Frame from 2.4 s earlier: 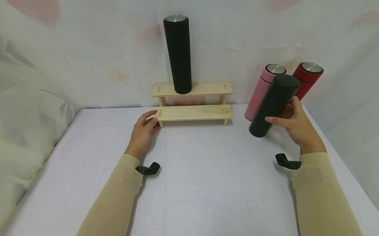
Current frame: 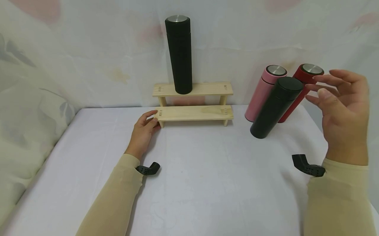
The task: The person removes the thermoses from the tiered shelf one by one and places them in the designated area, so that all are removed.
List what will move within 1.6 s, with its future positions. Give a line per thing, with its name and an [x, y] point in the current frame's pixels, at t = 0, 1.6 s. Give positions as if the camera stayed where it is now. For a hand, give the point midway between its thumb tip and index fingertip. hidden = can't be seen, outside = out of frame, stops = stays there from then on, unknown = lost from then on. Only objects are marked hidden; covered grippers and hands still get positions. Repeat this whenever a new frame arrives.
right hand: [323, 80] [244, 81]

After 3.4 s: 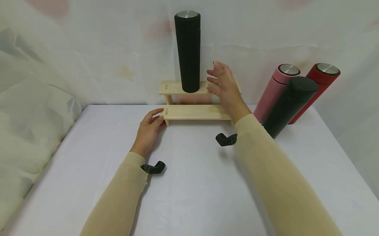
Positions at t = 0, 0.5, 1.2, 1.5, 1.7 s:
right hand: [210, 62] [199, 64] [189, 65] stops

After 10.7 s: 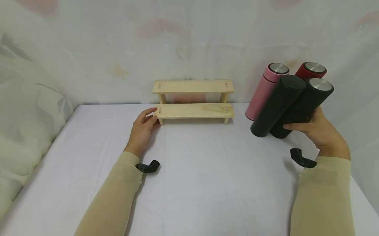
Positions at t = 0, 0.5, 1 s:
right hand: [288, 111] [289, 111] [301, 102]

